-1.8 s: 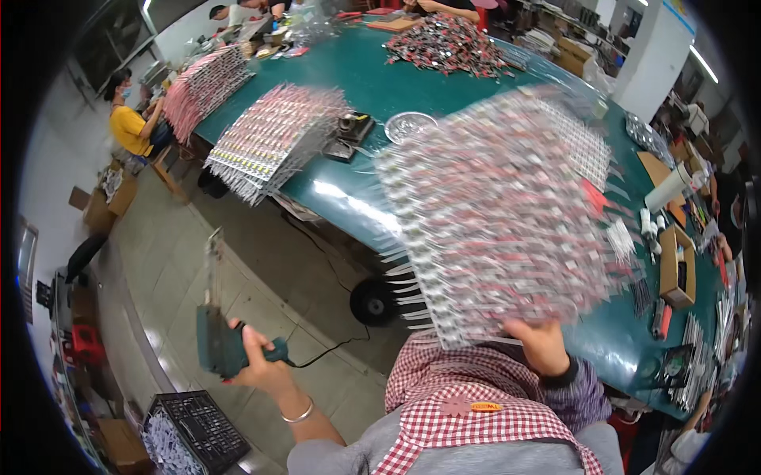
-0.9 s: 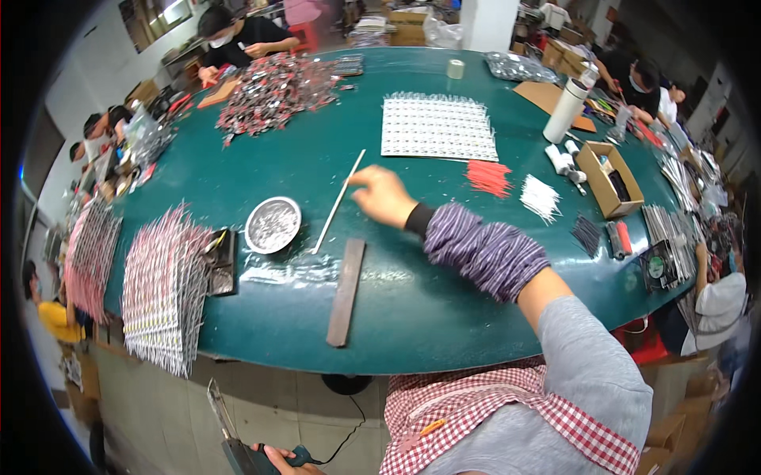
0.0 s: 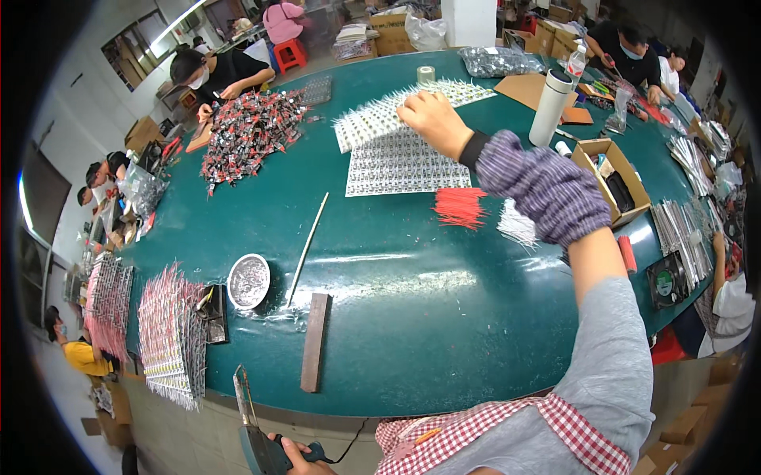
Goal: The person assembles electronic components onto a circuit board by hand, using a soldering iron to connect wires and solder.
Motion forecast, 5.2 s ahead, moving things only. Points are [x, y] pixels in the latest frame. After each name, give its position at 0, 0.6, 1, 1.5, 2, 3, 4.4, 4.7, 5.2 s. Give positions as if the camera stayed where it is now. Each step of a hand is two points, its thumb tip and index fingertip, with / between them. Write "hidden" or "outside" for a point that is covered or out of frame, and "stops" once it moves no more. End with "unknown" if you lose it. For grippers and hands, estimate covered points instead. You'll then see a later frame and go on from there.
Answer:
green soldering gun: [258, 445] [269, 449] [286, 451] [291, 454] outside [317, 418] [400, 289] [400, 302] [346, 336]
white circuit board panel with white wires: [404, 112] [432, 329] [423, 330] [428, 334] [426, 348] [430, 335] [428, 327] stops
brown rectangular bar: [315, 342] [315, 342] [315, 342] [315, 342] [315, 343] [368, 311] stops
left hand: [284, 437]/[274, 436] [293, 441]/[281, 436] [311, 444]/[295, 438] [318, 440]/[306, 438] [302, 471]/[288, 474] [348, 415]/[332, 404] [393, 407]/[381, 395] [418, 394]/[413, 381] [373, 358]/[365, 337]
right hand: [412, 119]/[406, 117] [486, 341]/[460, 342] [478, 341]/[451, 344] [443, 343]/[411, 340] [317, 361]/[306, 359] [463, 382]/[440, 353] [424, 363]/[406, 322] [424, 368]/[407, 327] [470, 264]/[467, 237]

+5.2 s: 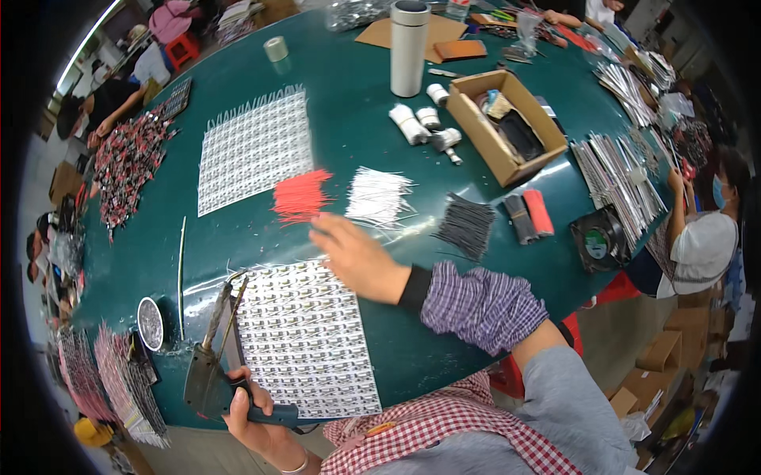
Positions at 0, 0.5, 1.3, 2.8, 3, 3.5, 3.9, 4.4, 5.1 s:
green soldering gun: [209, 374] [208, 380] [217, 367] [300, 337] [304, 335] [311, 328] [304, 336] [304, 338] [313, 344]
small bunch of red wires: hidden [297, 196] [292, 195] [354, 261] [354, 261] [353, 261] [353, 261] [354, 261] [355, 274]
left hand: [235, 391]/[231, 368] [234, 388]/[227, 372] [246, 378]/[226, 357] [318, 356]/[298, 339] [328, 354]/[309, 343] [328, 340]/[320, 341] [322, 347]/[313, 344] [326, 350]/[312, 344] [329, 357]/[319, 355]
right hand: [327, 262]/[313, 235] [306, 194]/[300, 192] [306, 193]/[298, 189] [371, 267]/[359, 257] [370, 268]/[358, 257] unknown

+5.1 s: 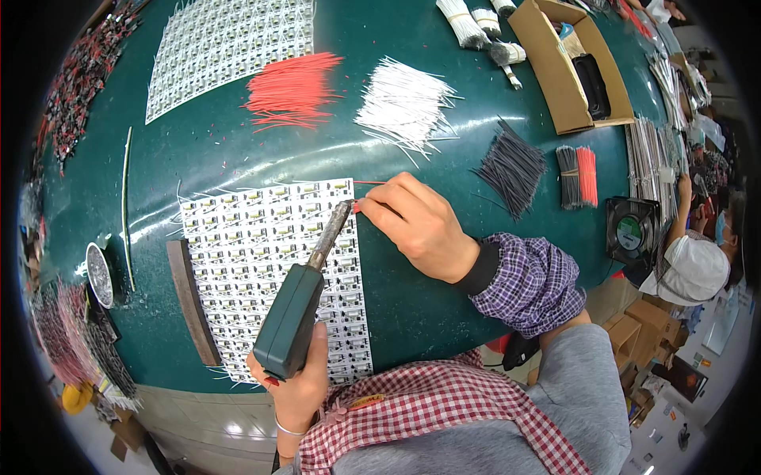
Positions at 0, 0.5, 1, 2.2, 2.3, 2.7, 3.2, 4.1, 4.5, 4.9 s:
green soldering gun: [295, 304] [284, 316] [286, 322] [301, 327] [304, 324] [299, 328] [283, 336] [310, 338] [298, 345] [293, 350]
small bunch of red wires: [358, 207] [357, 206] [360, 218] [360, 224] [361, 224] [359, 225] [360, 225] [359, 242] stops
left hand: [316, 324]/[302, 319] [313, 332]/[297, 321] [315, 342]/[288, 323] [323, 344]/[308, 335] [325, 344]/[310, 334] [323, 346]/[307, 337] [313, 355]/[285, 336] [332, 355]/[320, 351] [329, 360]/[312, 352] [322, 366]/[295, 350]
right hand: [380, 220]/[369, 202] [380, 220]/[370, 204] [382, 231]/[370, 211] [380, 237]/[372, 223] [381, 237]/[372, 223] [381, 237]/[371, 222] [383, 241]/[374, 226] [381, 252]/[372, 240] stops

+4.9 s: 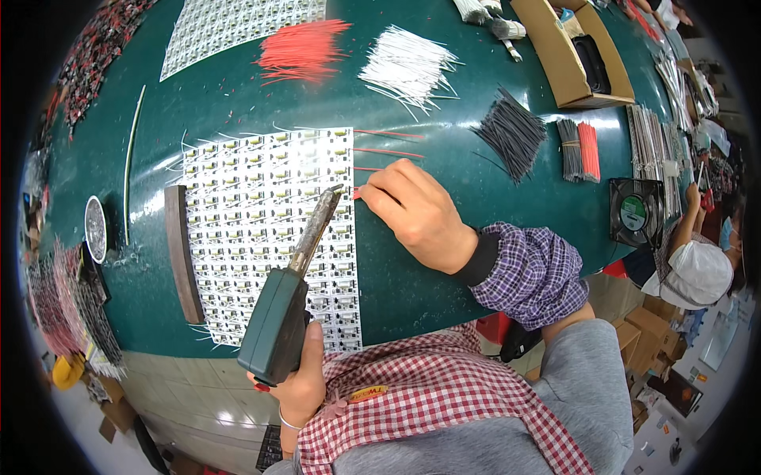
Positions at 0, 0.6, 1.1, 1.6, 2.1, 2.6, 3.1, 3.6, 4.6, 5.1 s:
green soldering gun: [278, 308] [299, 311] [303, 313] [290, 324] [299, 329] [313, 327] [297, 338] [303, 343] [307, 348] [308, 354]
small bunch of red wires: [357, 194] [357, 211] [357, 212] [357, 212] [358, 230] [358, 229] [357, 229] [358, 247] [357, 247] [360, 262]
left hand: [308, 328]/[281, 307] [319, 328]/[306, 321] [323, 331]/[310, 322] [320, 342]/[288, 321] [322, 343]/[305, 332] [327, 345]/[316, 336] [321, 351]/[303, 341] [329, 358]/[302, 342] [332, 361]/[312, 350] [327, 366]/[314, 355]
right hand: [379, 209]/[370, 193] [381, 226]/[371, 210] [381, 225]/[371, 209] [381, 228]/[369, 209] [383, 239]/[367, 226] [381, 240]/[367, 227] [382, 240]/[369, 226] [383, 257]/[367, 244] [380, 257]/[366, 245] [385, 271]/[370, 258]

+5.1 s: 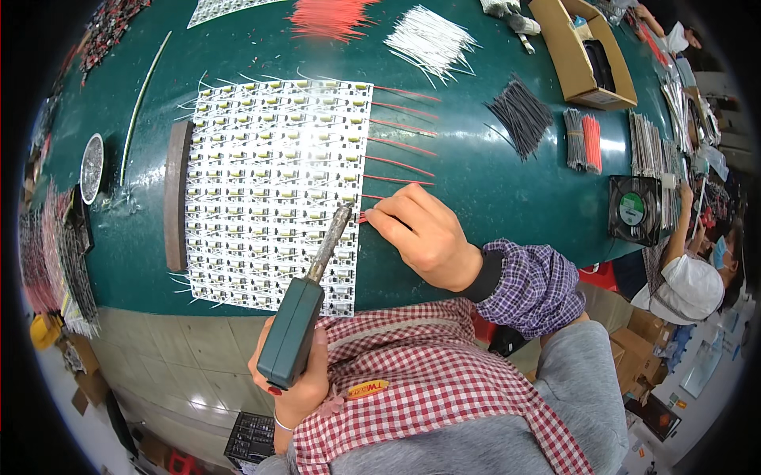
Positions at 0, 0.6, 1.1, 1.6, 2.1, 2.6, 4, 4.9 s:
green soldering gun: [295, 316] [309, 321] [283, 330] [301, 320] [230, 326] [209, 316] [281, 333] [281, 348]
small bunch of red wires: [364, 217] [363, 220] [361, 219] [359, 220] hidden hidden [335, 238] [335, 255]
left hand: [314, 331]/[301, 316] [321, 338]/[310, 327] [315, 346]/[287, 327] [322, 334]/[307, 323] [273, 341]/[263, 329] [247, 338]/[248, 341] [304, 349]/[284, 330] [305, 362]/[288, 349]
right hand: [388, 231]/[375, 212] [385, 233]/[377, 218] [386, 234]/[373, 217] [385, 233]/[371, 219] [363, 237]/[367, 230] [339, 244]/[342, 233] [358, 250]/[342, 236] [360, 271]/[347, 257]

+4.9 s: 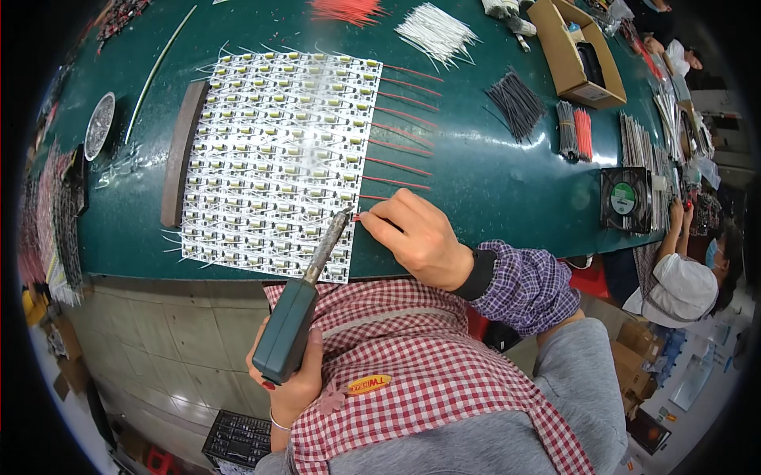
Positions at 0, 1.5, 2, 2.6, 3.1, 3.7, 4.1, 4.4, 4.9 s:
green soldering gun: [290, 316] [289, 331] [298, 331] [284, 339] [288, 343] [289, 345] [281, 352] [285, 356] [292, 355]
small bunch of red wires: [358, 217] [356, 233] [356, 234] [356, 234] [355, 249] [354, 250] [355, 257] [354, 266] [353, 265]
left hand: [314, 332]/[297, 317] [312, 347]/[296, 335] [314, 348]/[305, 338] [311, 353]/[291, 342] [309, 358]/[294, 345] [312, 359]/[295, 347] [310, 368]/[287, 352] [309, 368]/[290, 354] [312, 368]/[297, 357]
right hand: [380, 235]/[370, 218] [379, 247]/[366, 233] [377, 249]/[366, 235] [377, 248]/[367, 234] [377, 260]/[365, 250] [376, 259]/[363, 251] [375, 264]/[366, 257] [374, 275]/[365, 269] [371, 272]/[363, 266]

